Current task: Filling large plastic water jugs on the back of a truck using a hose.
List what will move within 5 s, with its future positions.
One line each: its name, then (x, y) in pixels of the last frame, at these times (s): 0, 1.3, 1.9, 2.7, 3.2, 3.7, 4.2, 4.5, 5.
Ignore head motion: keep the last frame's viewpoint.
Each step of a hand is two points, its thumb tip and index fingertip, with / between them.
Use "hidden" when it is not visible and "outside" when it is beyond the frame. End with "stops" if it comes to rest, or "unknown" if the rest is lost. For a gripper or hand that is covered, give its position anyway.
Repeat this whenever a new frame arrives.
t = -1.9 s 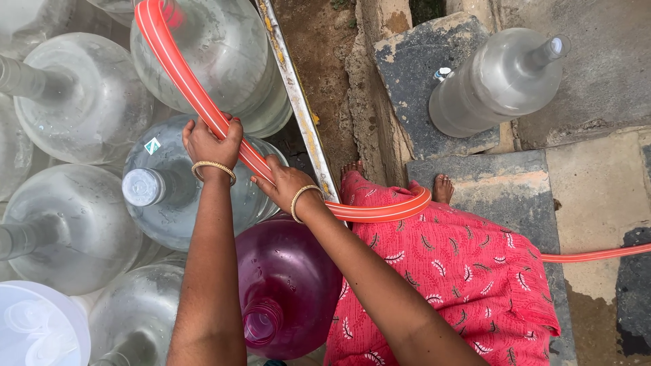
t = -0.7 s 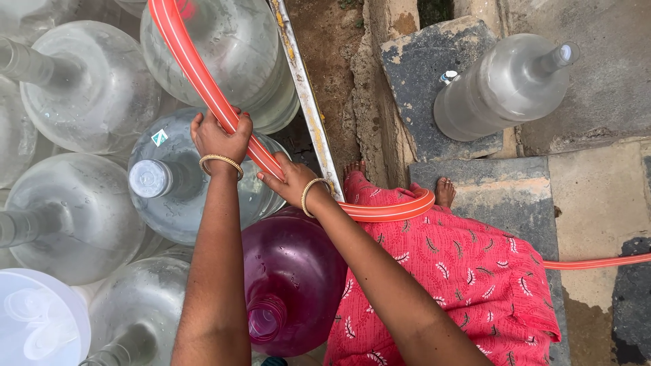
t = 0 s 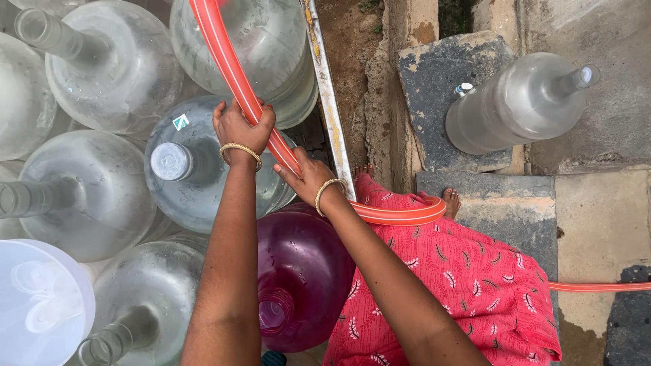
orange striped hose: (281, 151) (275, 150) (261, 143) (287, 164) (293, 157) (296, 147) (282, 202) (269, 192) (268, 169)
left hand: (268, 108)/(260, 106) (260, 108)/(253, 104) (239, 112)/(239, 100) (245, 110)/(241, 99) (260, 105)/(254, 87) (229, 60)/(235, 50) (229, 91)/(228, 86) (235, 99)/(235, 95) (239, 87)/(241, 84)
right hand: (276, 168)/(293, 156) (273, 164)/(290, 160) (268, 161)/(281, 157) (460, 310)/(457, 310) (325, 185)/(337, 162) (323, 197)/(335, 179) (296, 177)/(263, 222) (266, 189)/(253, 185) (273, 178)/(263, 184)

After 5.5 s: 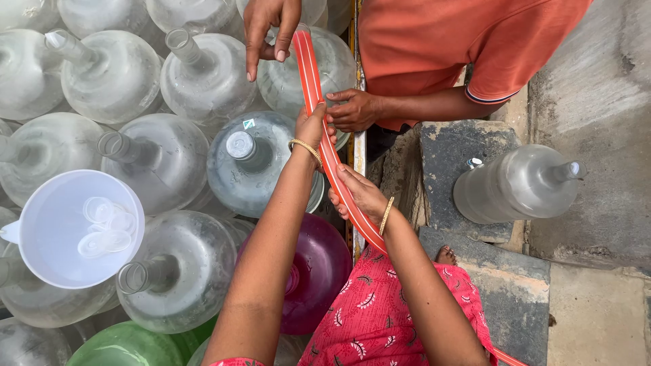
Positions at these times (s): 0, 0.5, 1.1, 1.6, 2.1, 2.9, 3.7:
orange striped hose: (332, 168) (334, 173) (342, 178) (335, 191) stops
left hand: (323, 102)/(323, 104) (325, 109)/(324, 113) (326, 113)/(322, 117) (324, 125)/(323, 131) (318, 130)/(321, 129) stops
right hand: (339, 166)/(326, 174) (338, 170)/(325, 178) (340, 171)/(330, 186) (338, 185)/(328, 194) (334, 189)/(323, 192) (334, 191)/(325, 195) (336, 195)/(328, 193)

